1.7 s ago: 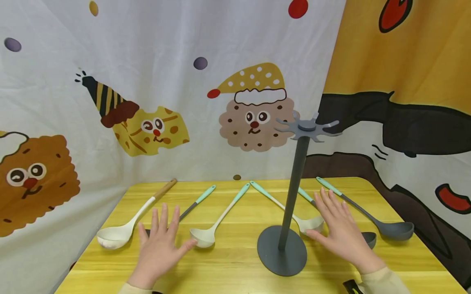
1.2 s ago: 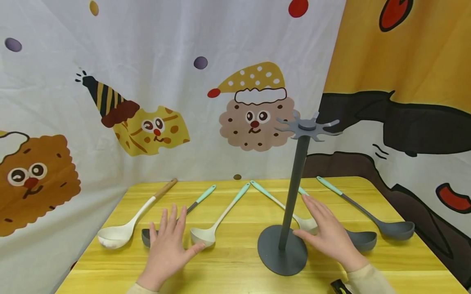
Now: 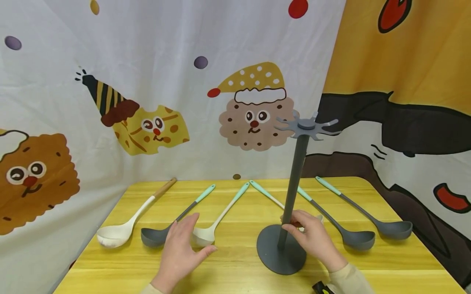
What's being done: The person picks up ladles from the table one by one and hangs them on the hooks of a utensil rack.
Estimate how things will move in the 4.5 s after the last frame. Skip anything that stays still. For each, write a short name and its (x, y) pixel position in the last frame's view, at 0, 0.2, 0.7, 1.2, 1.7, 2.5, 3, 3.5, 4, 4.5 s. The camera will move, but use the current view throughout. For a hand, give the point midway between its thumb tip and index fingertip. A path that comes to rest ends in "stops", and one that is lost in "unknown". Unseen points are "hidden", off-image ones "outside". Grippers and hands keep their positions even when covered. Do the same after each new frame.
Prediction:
gray utensil rack: (291, 193) (290, 192) (286, 189) (276, 172) (263, 170) (254, 169) stops
left hand: (209, 231) (213, 231) (221, 229) (219, 219) (220, 205) (223, 201) (234, 178) (239, 158) (249, 145) (256, 141)
right hand: (285, 225) (284, 224) (280, 220) (268, 206) (258, 201) (252, 200) stops

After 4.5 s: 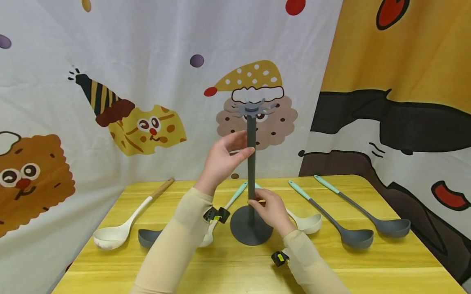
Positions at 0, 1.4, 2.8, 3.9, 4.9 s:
white ladle with mint handle: (289, 212) (289, 212) (289, 212) (280, 206) (280, 204)
right hand: (249, 200) (259, 203) (269, 193) (277, 206) (280, 202)

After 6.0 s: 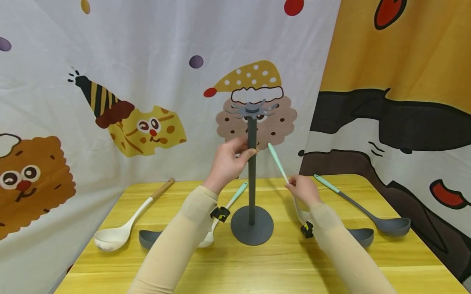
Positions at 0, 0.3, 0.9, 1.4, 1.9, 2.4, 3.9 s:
white ladle with mint handle: (288, 183) (289, 181) (293, 172) (291, 165) (286, 155) (281, 150) (271, 151)
right hand: (289, 186) (290, 184) (294, 174) (291, 167) (286, 160) (279, 156) (270, 161)

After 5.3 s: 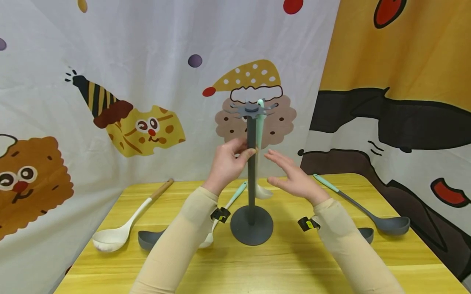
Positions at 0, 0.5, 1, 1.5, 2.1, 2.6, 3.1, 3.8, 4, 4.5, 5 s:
gray ladle with mint handle: (365, 234) (365, 234) (365, 234) (365, 234) (365, 234) (365, 234) (365, 234) (322, 210) stops

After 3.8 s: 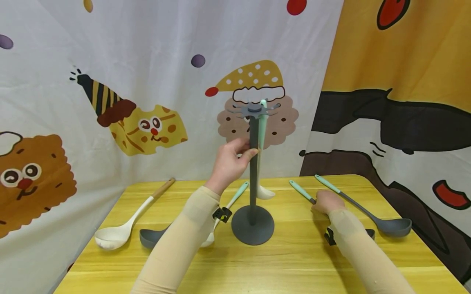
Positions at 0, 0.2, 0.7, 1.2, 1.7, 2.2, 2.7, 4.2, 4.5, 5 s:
gray ladle with mint handle: (324, 211) (324, 211) (324, 211) (324, 212) (324, 211) (321, 201) (316, 194) (308, 176) (305, 172) (304, 166)
right hand: (317, 207) (318, 208) (319, 209) (322, 206) (322, 207) (316, 198) (314, 191) (309, 173) (307, 170) (304, 165)

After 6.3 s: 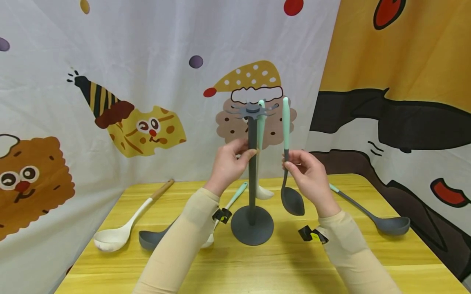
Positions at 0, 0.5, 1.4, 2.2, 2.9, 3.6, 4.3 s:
gray ladle with mint handle: (286, 158) (282, 159) (272, 163) (269, 164) stops
right hand: (286, 160) (282, 161) (271, 166) (268, 167) (271, 165) (275, 164) (278, 170)

